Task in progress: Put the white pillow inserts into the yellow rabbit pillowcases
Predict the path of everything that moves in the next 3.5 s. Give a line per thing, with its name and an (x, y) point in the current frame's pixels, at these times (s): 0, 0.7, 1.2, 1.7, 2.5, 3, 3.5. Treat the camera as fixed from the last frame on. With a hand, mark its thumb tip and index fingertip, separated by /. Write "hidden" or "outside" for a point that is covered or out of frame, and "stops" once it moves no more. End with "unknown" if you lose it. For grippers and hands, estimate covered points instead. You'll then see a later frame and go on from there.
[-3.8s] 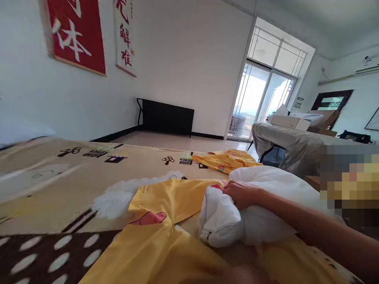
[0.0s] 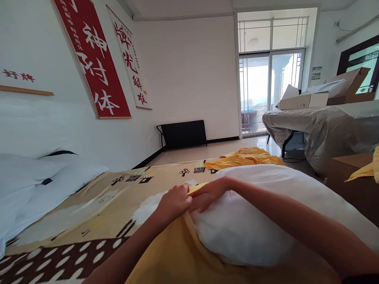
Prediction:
white pillow insert: (266, 217) (277, 206) (280, 207) (277, 212) (278, 223) (273, 199) (278, 194)
yellow rabbit pillowcase: (175, 248) (180, 231) (180, 211) (186, 204) (188, 209) (205, 213) (217, 221)
left hand: (186, 199)/(188, 198) (195, 188)/(196, 185) (225, 175)/(226, 168) (224, 177)/(229, 173) (215, 212)/(222, 207) (201, 188)/(204, 183) (197, 180)/(198, 176)
right hand: (202, 208)/(193, 201) (223, 205)/(220, 200) (214, 229)/(210, 224) (219, 196)/(215, 195) (224, 191)/(223, 188) (229, 168)/(228, 163) (225, 199)/(218, 188)

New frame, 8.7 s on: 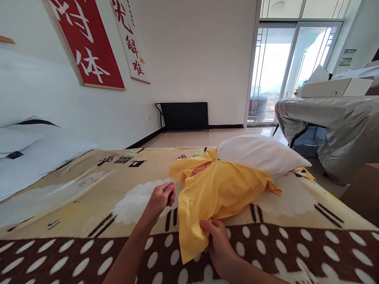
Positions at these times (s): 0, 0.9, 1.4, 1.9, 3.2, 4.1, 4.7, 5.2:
yellow rabbit pillowcase: (216, 191) (217, 183) (220, 183) (220, 183) (220, 182) (222, 182) (222, 180) (224, 180)
right hand: (201, 220)/(207, 227) (201, 213)/(208, 227) (210, 211)/(211, 213) (217, 199)/(219, 203) (217, 203)/(216, 209) (226, 209)/(231, 214) (222, 208)/(226, 213) (216, 198)/(219, 205)

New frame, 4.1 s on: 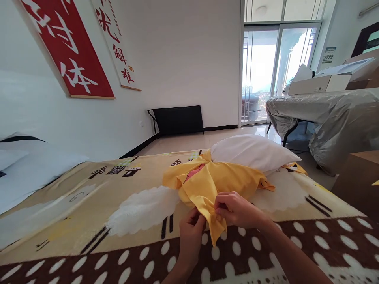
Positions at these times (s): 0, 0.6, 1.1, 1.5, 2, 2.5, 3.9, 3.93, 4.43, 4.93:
left hand: (209, 211)/(210, 213) (210, 214)/(211, 221) (216, 212)/(215, 219) (210, 210)/(208, 213) (209, 208)/(207, 212) (206, 208)/(206, 212) (208, 205)/(207, 202) (208, 205)/(207, 202) (202, 204)/(207, 198) (210, 205)/(207, 201)
right hand: (218, 211)/(223, 215) (214, 210)/(218, 214) (209, 200)/(212, 207) (209, 211)/(206, 211) (205, 209)/(209, 204) (210, 207)/(211, 202) (207, 204)/(214, 209) (208, 203)/(214, 208) (208, 205)/(211, 208) (208, 206)/(210, 208)

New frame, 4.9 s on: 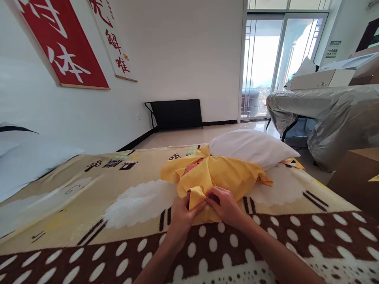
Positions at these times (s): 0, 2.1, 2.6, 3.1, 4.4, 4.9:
white pillow insert: (244, 150) (202, 176) (235, 193) hidden (206, 234) (181, 264)
yellow rabbit pillowcase: (213, 177) (139, 215) (154, 215) (149, 218) (139, 242) (126, 263)
right hand: (206, 200)/(208, 203) (208, 213)/(216, 212) (198, 182)/(214, 180) (156, 172)/(159, 170) (185, 155)/(195, 160) (155, 168)/(129, 172)

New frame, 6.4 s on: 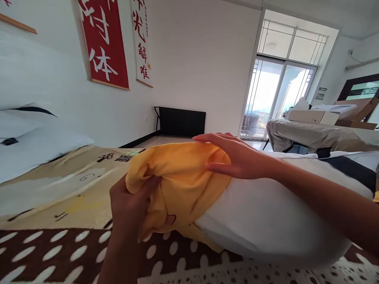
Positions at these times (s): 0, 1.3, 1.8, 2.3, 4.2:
white pillow insert: (272, 209) (258, 200) (258, 195) (269, 189) (285, 186)
yellow rabbit pillowcase: (181, 185) (169, 192) (174, 189) (202, 183) (214, 178)
left hand: (162, 177)/(152, 182) (126, 169)/(122, 173) (131, 173)/(125, 172) (173, 171)/(163, 176) (180, 180)/(182, 181)
right hand: (200, 168)/(186, 147) (241, 154)/(237, 149) (257, 135)/(253, 134) (263, 147)/(261, 146) (195, 179)/(195, 183)

